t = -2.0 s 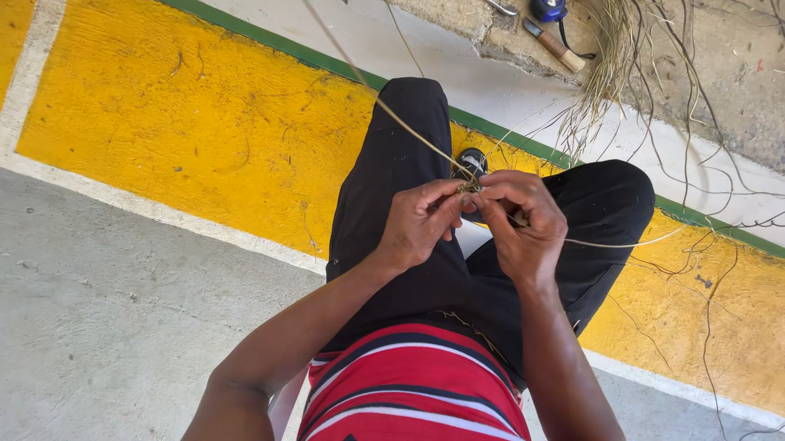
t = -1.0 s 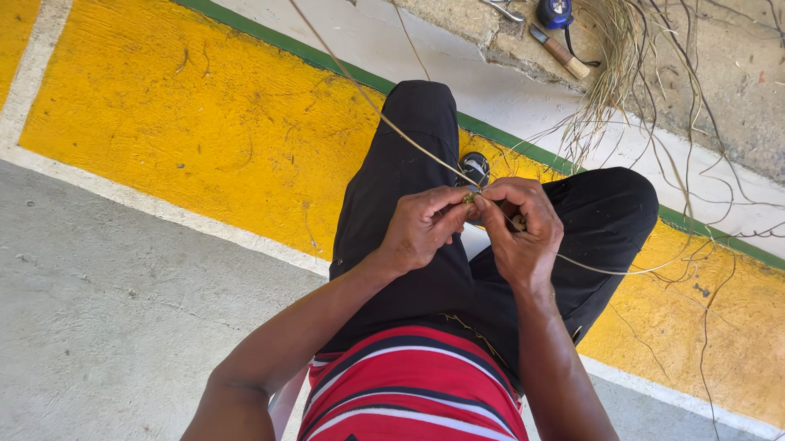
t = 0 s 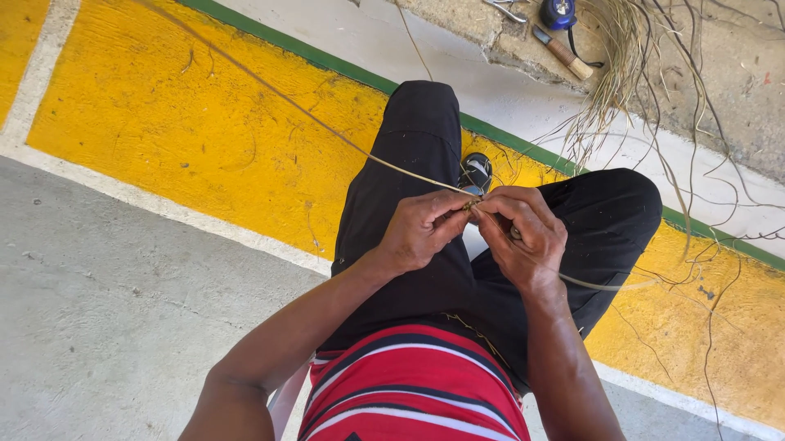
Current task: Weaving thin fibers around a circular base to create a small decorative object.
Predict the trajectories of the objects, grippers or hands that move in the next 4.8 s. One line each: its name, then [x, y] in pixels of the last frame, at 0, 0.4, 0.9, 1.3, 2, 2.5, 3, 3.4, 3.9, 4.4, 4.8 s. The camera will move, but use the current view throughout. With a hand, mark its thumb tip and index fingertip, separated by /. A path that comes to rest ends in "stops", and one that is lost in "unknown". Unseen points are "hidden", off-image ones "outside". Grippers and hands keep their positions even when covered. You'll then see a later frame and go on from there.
small round woven fiber piece: [471, 206] [470, 208] [466, 211] [463, 214] [459, 227] [470, 212] [454, 182] [428, 161] [415, 165] [421, 166] [427, 170]
thin pale weaving fiber: [601, 287] [600, 312] [598, 308] [488, 365] [449, 373] [449, 348] [483, 117] [464, 191] [446, 119] [450, 116] [461, 116]
awl with blue and wooden handle: [516, 234] [514, 236] [506, 236] [536, 220] [497, 218] [519, 195] [489, 180] [466, 168] [450, 178] hidden hidden
left hand: [469, 219]/[476, 197] [468, 219]/[476, 199] [462, 225]/[468, 208] [454, 219]/[464, 210] [454, 227]/[462, 216] [462, 216]/[473, 208] [453, 190]/[456, 190] [423, 166]/[425, 158] [407, 164]/[409, 159] [410, 171]/[416, 162] [415, 176]/[426, 166]
right hand: [476, 211]/[487, 201] [473, 214]/[485, 205] [472, 219]/[481, 209] [492, 213]/[492, 201] [472, 222]/[472, 214] [490, 184]/[483, 200] [524, 94]/[516, 116] [439, 165]/[441, 156] [424, 171]/[427, 165] [434, 152]/[431, 148] [443, 172]/[443, 161]

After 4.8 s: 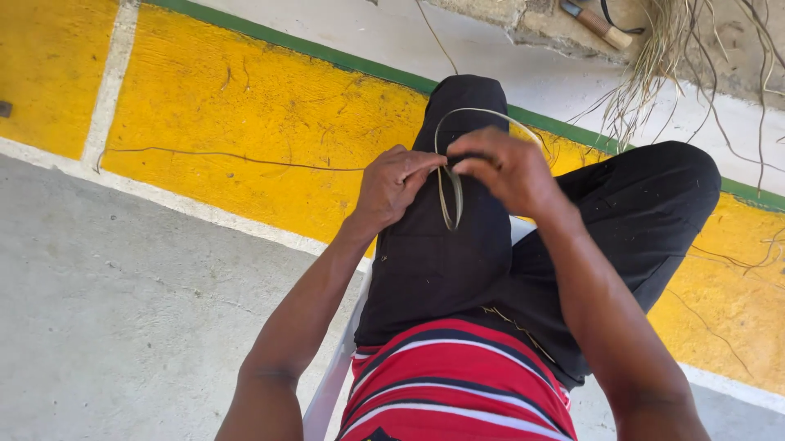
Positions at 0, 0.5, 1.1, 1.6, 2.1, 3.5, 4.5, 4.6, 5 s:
small round woven fiber piece: [443, 167] [454, 178] [445, 169] [457, 199] [460, 204] [466, 202] [419, 167] [422, 167] [426, 170]
thin pale weaving fiber: [472, 109] [443, 155] [488, 92] [500, 91] [609, 211] [468, 311] [451, 160] [453, 151] [455, 136]
awl with blue and wooden handle: hidden hidden hidden [519, 199] [513, 201] [501, 199] hidden hidden hidden
left hand: [432, 174]/[442, 163] [438, 183]/[452, 171] [437, 168]/[444, 163] [450, 184]/[457, 186] [451, 188]/[460, 190] [453, 192]/[466, 190] [412, 164]/[418, 157] [413, 165]/[417, 159] [423, 173]/[427, 165]
right hand: [458, 167]/[457, 156] [395, 25]/[400, 31] [683, 44]/[734, 3] [480, 194]/[479, 187] [474, 200]/[474, 191] [472, 202]/[464, 193] [432, 171]/[433, 164] [433, 170]/[432, 164] [435, 168]/[436, 159]

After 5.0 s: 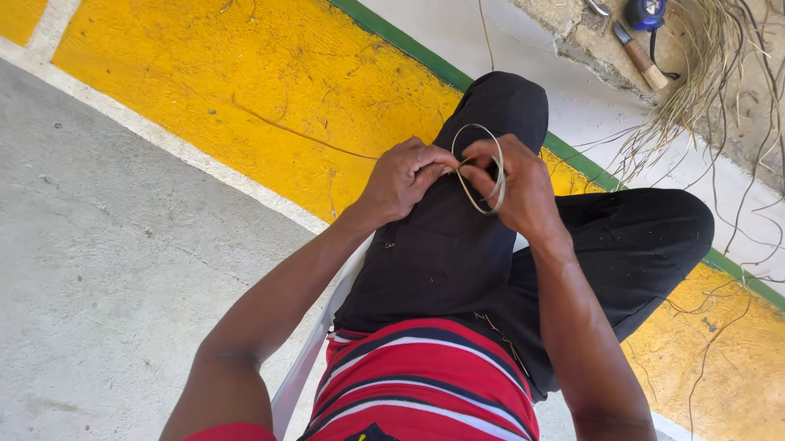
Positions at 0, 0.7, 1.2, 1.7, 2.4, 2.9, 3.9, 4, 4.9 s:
small round woven fiber piece: [454, 168] [465, 172] [467, 178] [470, 171] [463, 171] [464, 175] [469, 178] [470, 181] [482, 181]
thin pale weaving fiber: [493, 141] [512, 150] [466, 119] [544, 192] [525, 159] [526, 161] [530, 188] [529, 180] [531, 109]
awl with blue and wooden handle: hidden hidden hidden hidden [500, 188] [500, 191] hidden hidden [532, 199]
left hand: [448, 170]/[453, 163] [456, 178]/[466, 170] [461, 179]/[469, 170] [464, 170]/[473, 159] [456, 162]/[446, 152] [461, 168]/[464, 162] [460, 183]/[468, 174] [461, 185]/[469, 176] [478, 177]/[482, 170]
right hand: [465, 169]/[469, 160] [479, 172]/[480, 159] [472, 38]/[466, 24] [473, 180]/[476, 169] [473, 177]/[478, 171] [474, 178]/[479, 173] [483, 161]/[480, 155] [488, 145]/[486, 146] [499, 188]/[498, 187]

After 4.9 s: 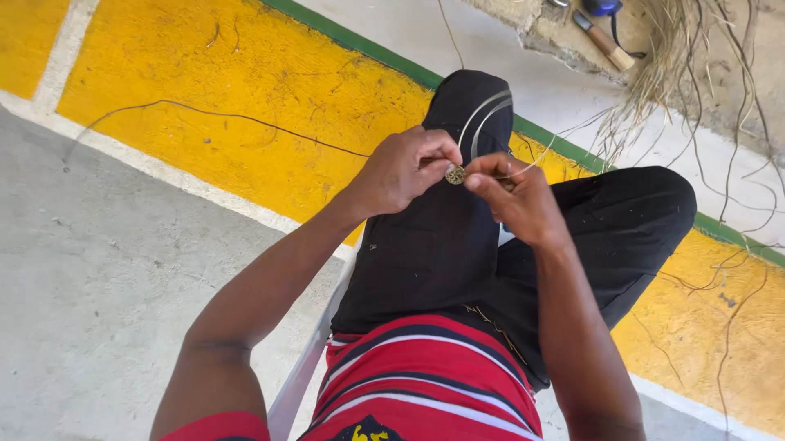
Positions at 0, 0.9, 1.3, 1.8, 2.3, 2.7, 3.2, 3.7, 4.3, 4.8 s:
small round woven fiber piece: [455, 174] [471, 181] [466, 184] [470, 190] [474, 203] [472, 207] [470, 194] [474, 196] [470, 192] [468, 194]
thin pale weaving fiber: [491, 100] [496, 126] [512, 119] [528, 201] [571, 201] [567, 213] [553, 204] [548, 196] [502, 132] [536, 197]
awl with blue and wooden handle: [507, 186] [492, 223] [480, 241] [500, 229] [494, 235] [494, 237] [493, 227] [495, 229] [487, 223] [494, 225]
left hand: [449, 170]/[452, 164] [473, 191]/[474, 181] [466, 192]/[469, 180] [468, 200]/[469, 188] [469, 215]/[477, 199] [466, 219]/[475, 203] [472, 207]/[473, 191] stops
right hand: [473, 179]/[473, 179] [479, 190]/[479, 186] [470, 254]/[485, 207] [485, 229]/[488, 200] [496, 236]/[486, 217] [491, 236]/[485, 215] [487, 229]/[481, 201] [485, 230]/[485, 203] [484, 221]/[480, 199] [486, 232]/[482, 198]

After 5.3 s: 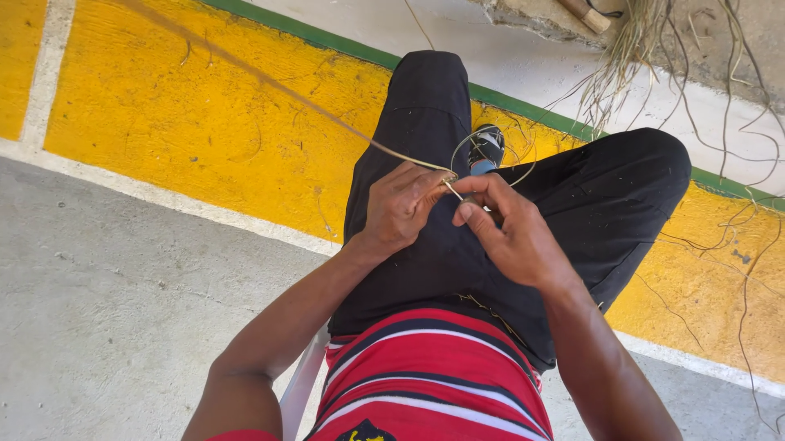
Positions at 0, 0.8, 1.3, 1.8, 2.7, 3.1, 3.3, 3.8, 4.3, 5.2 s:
small round woven fiber piece: [446, 179] [454, 180] [455, 177] [450, 180] [450, 184] [458, 198] [460, 210] [461, 221] [469, 238] [419, 161]
thin pale weaving fiber: [525, 174] [485, 164] [512, 87] [562, 59] [593, 159] [622, 195] [547, 312] [554, 313] [532, 325] [450, 94]
awl with blue and wooden handle: [470, 205] [755, 138] [636, 229] [506, 204] [501, 201] [516, 198] [498, 189] [521, 174] [509, 182] [465, 174]
left hand: [446, 190]/[447, 171] [457, 186]/[465, 191] [456, 187]/[464, 189] [452, 189]/[463, 188] [451, 193]/[462, 191] [450, 204]/[462, 199] [452, 213]/[462, 214] [453, 228]/[462, 231] [459, 241]/[462, 246] [416, 159]/[421, 143]
right hand: [466, 208]/[462, 187] outside/[784, 67] [664, 188]/[700, 163] [465, 190]/[468, 180] [459, 190]/[465, 180] [481, 199]/[478, 193] [466, 204]/[455, 194] [486, 159]/[484, 158] [488, 154]/[489, 160] [433, 171]/[430, 159]

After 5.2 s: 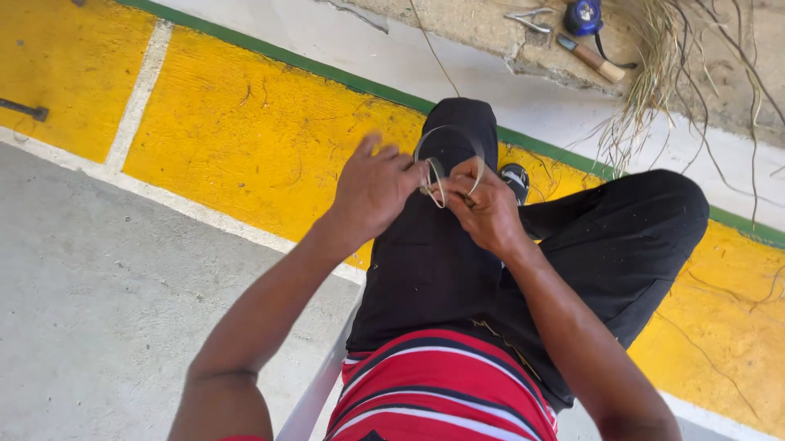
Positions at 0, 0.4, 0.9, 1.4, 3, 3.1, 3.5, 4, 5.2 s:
small round woven fiber piece: [427, 187] [426, 191] [420, 207] [431, 174] [481, 230] [490, 251] [518, 282] [466, 213] [470, 219]
thin pale weaving fiber: [454, 130] [454, 135] [436, 156] [462, 115] [495, 252] [489, 191] [500, 181] [477, 170] [611, 194]
awl with blue and wooden handle: [471, 201] [466, 201] [455, 204] [466, 185] [501, 191] [510, 192] [556, 193] [654, 195] [523, 217]
left hand: [422, 184]/[426, 170] [420, 180]/[425, 172] [406, 190]/[408, 187] [423, 164]/[426, 159] [468, 226]/[480, 218] [483, 244]/[495, 238] [509, 271]/[523, 273] [452, 204]/[462, 206] [456, 218]/[467, 210]
right hand: [442, 198]/[439, 187] [439, 200]/[437, 188] [432, 200]/[432, 190] [442, 179]/[447, 171] [464, 187]/[460, 185] [472, 167]/[479, 175] [499, 53]/[514, 77] [581, 126]/[612, 104] [490, 206]/[492, 198]

